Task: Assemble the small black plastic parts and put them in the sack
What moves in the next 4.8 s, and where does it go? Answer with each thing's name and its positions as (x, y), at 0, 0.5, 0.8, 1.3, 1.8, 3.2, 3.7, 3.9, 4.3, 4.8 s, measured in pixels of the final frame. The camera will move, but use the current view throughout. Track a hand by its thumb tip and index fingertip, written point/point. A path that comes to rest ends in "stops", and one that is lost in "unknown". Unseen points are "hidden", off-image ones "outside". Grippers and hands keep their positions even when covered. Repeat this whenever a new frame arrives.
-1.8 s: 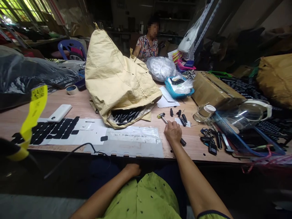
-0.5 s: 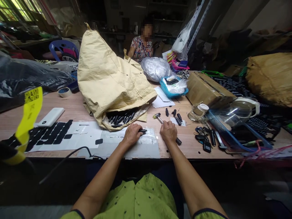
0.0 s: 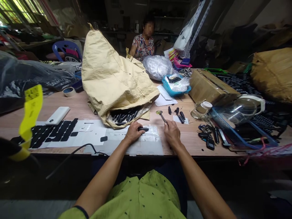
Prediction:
small mallet with yellow tip and black handle: (168, 126) (153, 138) (155, 139) (170, 129) stops
right hand: (165, 124)/(163, 122) (153, 138)/(148, 131) (155, 139)/(150, 132) (167, 126)/(164, 122) (159, 79)/(165, 67) (162, 124)/(163, 122) stops

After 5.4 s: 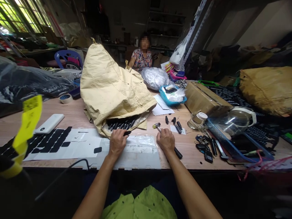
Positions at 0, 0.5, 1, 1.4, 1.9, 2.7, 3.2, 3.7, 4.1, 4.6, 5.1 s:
small black plastic part: (126, 133) (141, 141) stops
left hand: (125, 135)/(128, 133) (141, 143)/(143, 140) stops

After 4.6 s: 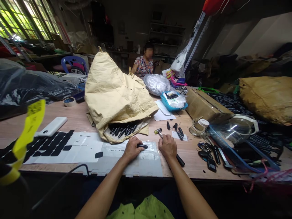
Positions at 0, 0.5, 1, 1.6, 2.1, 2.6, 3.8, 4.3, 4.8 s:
small mallet with yellow tip and black handle: (168, 145) (168, 145) (168, 145) (169, 147) (155, 158) (159, 158) (171, 143) stops
small black plastic part: (142, 146) (142, 146) (142, 147) (143, 145) (143, 144) (144, 145) (155, 188) hidden hidden
left hand: (142, 148)/(143, 145) (142, 148)/(143, 145) (142, 148)/(143, 146) (144, 148)/(144, 145) (145, 147)/(145, 147) (144, 148)/(145, 146) (152, 187)/(156, 181) unknown
right hand: (162, 139)/(161, 137) (162, 139)/(161, 137) (162, 139)/(161, 137) (168, 147)/(165, 148) (155, 160)/(149, 151) (159, 159)/(153, 151) (168, 140)/(167, 138) stops

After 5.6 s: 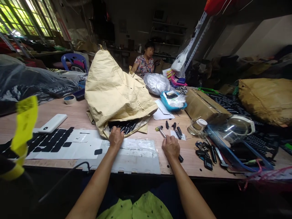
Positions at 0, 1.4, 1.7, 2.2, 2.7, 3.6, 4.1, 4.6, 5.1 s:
small mallet with yellow tip and black handle: (168, 142) (169, 142) (168, 142) (162, 148) (153, 156) (167, 142) stops
small black plastic part: hidden (142, 145) (142, 145) (143, 144) (141, 144) (143, 143) (147, 193) hidden hidden
left hand: (121, 131)/(122, 131) (142, 147)/(143, 144) (142, 147)/(143, 144) (143, 146)/(143, 143) (143, 146)/(143, 144) (142, 145)/(143, 143) (146, 197)/(149, 194) unknown
right hand: (166, 139)/(165, 138) (166, 138)/(165, 137) (166, 138)/(165, 136) (162, 150)/(158, 144) (154, 157)/(148, 148) (164, 138)/(162, 134) stops

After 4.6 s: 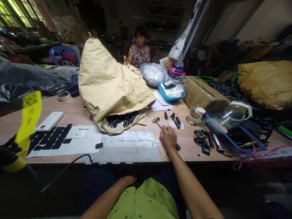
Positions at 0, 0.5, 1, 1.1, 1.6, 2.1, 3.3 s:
small mallet with yellow tip and black handle: (166, 133) (166, 133) (166, 133) (166, 133) (166, 133) (166, 131) (157, 145)
small black plastic part: hidden hidden hidden hidden (134, 120) (139, 137) (140, 137)

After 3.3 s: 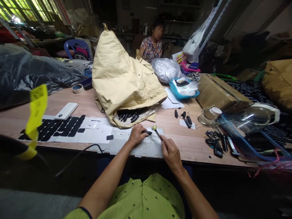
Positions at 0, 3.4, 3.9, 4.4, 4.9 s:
small mallet with yellow tip and black handle: (164, 142) (173, 131) stops
small black plastic part: hidden hidden (132, 119) (133, 119) (150, 131)
right hand: (162, 141)/(158, 135) (170, 127)/(170, 126) stops

